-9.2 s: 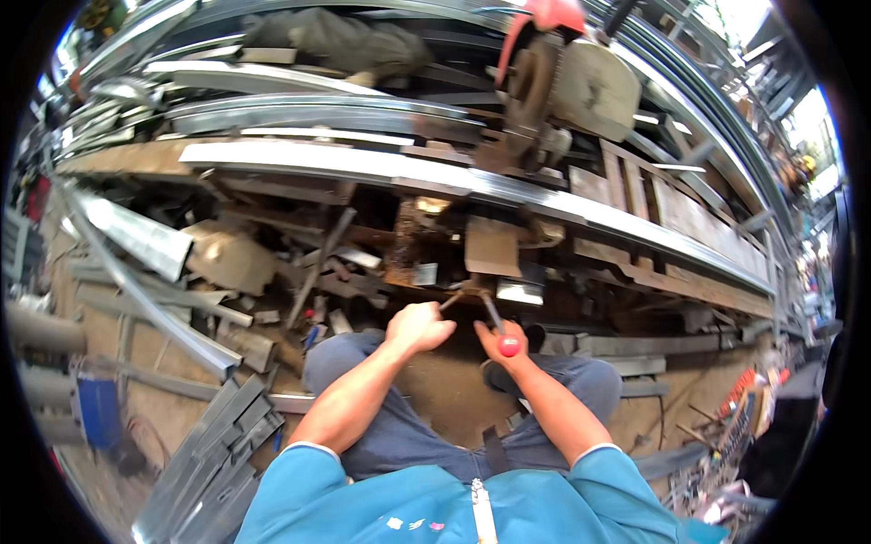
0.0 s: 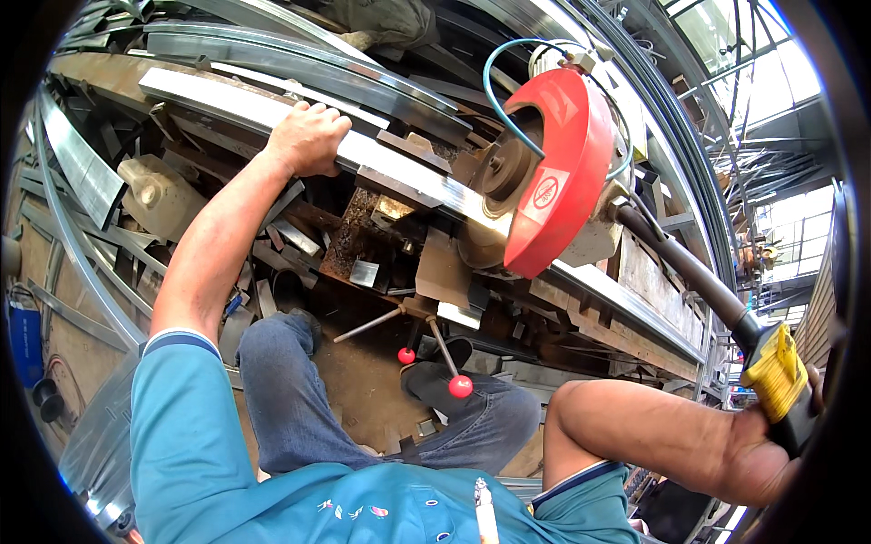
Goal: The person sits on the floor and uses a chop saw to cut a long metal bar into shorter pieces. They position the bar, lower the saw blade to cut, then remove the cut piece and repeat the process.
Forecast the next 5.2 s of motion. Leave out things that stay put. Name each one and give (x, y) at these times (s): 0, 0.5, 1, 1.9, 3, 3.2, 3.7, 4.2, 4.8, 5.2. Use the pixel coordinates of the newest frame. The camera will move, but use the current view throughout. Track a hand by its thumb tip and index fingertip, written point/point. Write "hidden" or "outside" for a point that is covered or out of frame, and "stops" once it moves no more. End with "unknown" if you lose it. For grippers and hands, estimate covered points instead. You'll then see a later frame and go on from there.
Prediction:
chop saw head with red guard: hidden hidden hidden (540, 180) (565, 96) (568, 88) (575, 92) stops
left hand: (331, 165)/(337, 133) (331, 164)/(336, 133) (329, 167)/(336, 132) (331, 165)/(338, 132) (330, 169)/(335, 134) (330, 172)/(335, 139) (281, 277)/(247, 226) (245, 292)/(227, 268) (221, 299)/(213, 279) (243, 301)/(239, 287)

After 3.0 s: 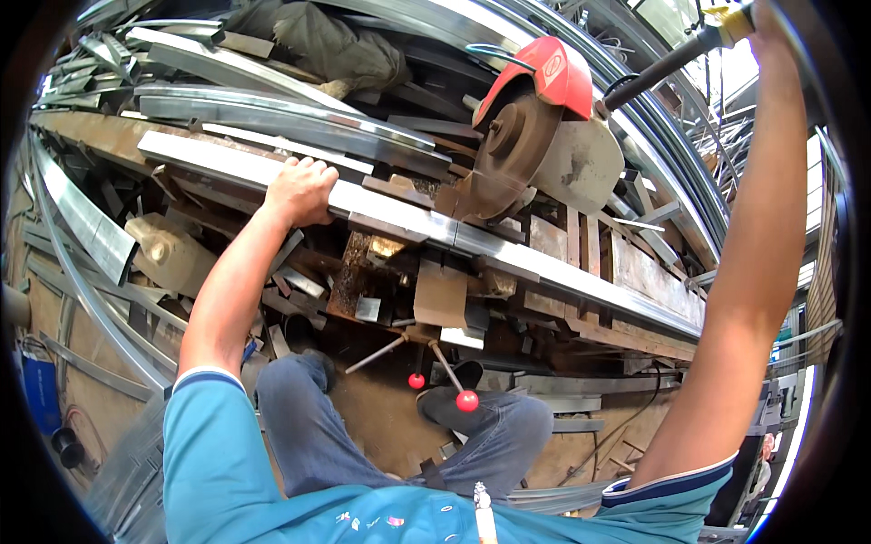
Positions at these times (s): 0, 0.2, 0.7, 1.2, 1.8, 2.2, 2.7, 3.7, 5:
long silver metal tube: (599, 290) (599, 290) (599, 290) (599, 290) (632, 307) (620, 298) (633, 329) (634, 437) (594, 532)
left hand: (326, 216)/(326, 183) (326, 219)/(327, 188) (291, 318)/(257, 275) (259, 335)/(241, 315) (238, 343)/(228, 326) (258, 343)/(253, 331) (332, 375)/(326, 348) (267, 511)/(280, 458) (444, 524)/(466, 493)

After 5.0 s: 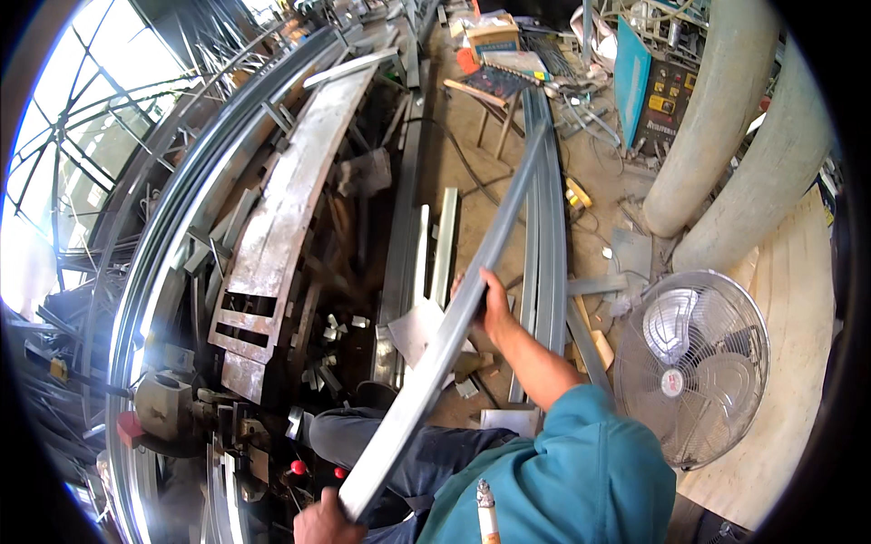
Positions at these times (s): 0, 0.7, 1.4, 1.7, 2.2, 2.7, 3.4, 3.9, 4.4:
long silver metal tube: (476, 279) (543, 286) (446, 308) stops
cigarette: (487, 514) (487, 514) (487, 514) (450, 528) (429, 445) (431, 349) (417, 345) hidden hidden
left hand: (360, 517)/(335, 497) (410, 392)/(393, 358) (313, 519)/(299, 513) outside outside outside/(222, 530) outside outside (456, 519)/(462, 522)
right hand: (481, 266)/(461, 270) (533, 311)/(530, 314) (404, 327)/(400, 312) (285, 500)/(245, 472) (322, 451)/(298, 403) (403, 401)/(397, 366) (399, 399)/(389, 365) (346, 356)/(335, 329) (335, 342)/(325, 316)

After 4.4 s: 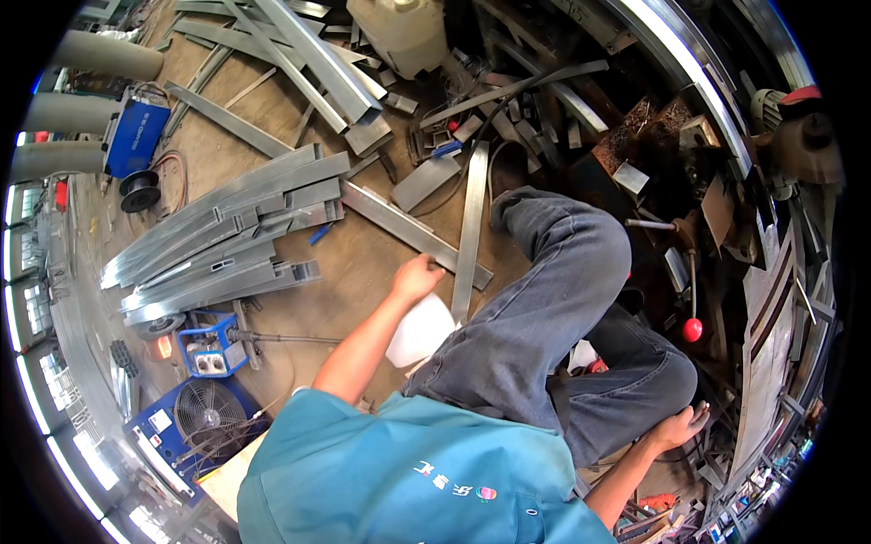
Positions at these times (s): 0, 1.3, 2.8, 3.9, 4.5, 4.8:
short silver metal tube: (687, 61) (687, 61) (636, 17) (646, 32) (814, 135) hidden
short galvanized metal tube: (471, 231) (518, 93) (660, 27) (669, 44) hidden hidden
cigarette: hidden hidden (673, 396) (665, 399) (680, 420) (543, 534)
left hand: (443, 272)/(429, 261) (483, 175)/(510, 156) (619, 37)/(647, 17) (607, 22)/(638, 11) unknown
right hand: (693, 409)/(708, 407) (681, 407)/(695, 405) (670, 401)/(686, 403) (669, 400)/(688, 403) (680, 475)/(721, 483) outside

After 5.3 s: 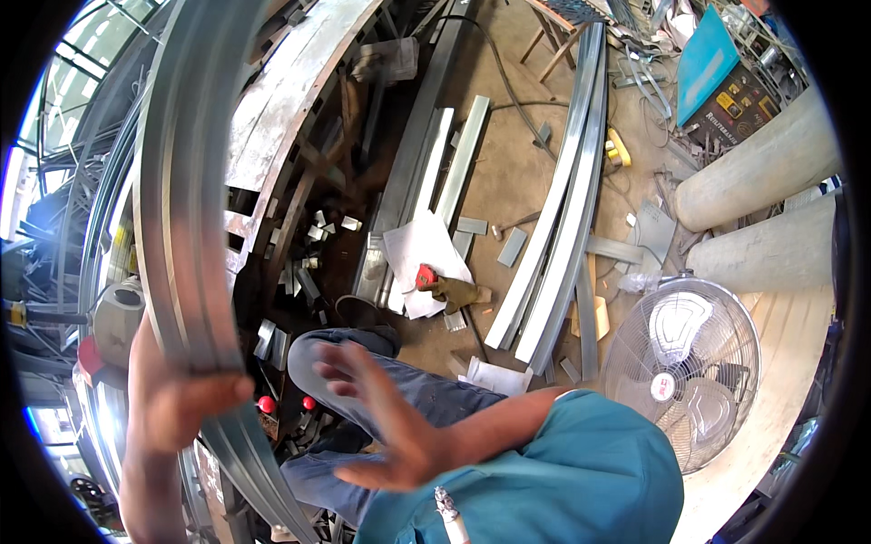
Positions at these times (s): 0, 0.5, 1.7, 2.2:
short silver metal tube: (191, 326) (398, 207) (516, 220) (501, 212)
short galvanized metal tube: (177, 313) (383, 208) (521, 222) (504, 212)
left hand: (256, 383)/(224, 320) (367, 207)/(327, 136) (363, 394)/(366, 380) (370, 390)/(365, 376)
right hand: (343, 476)/(353, 355) (374, 235)/(372, 221) (506, 229)/(531, 222) (494, 230)/(518, 221)

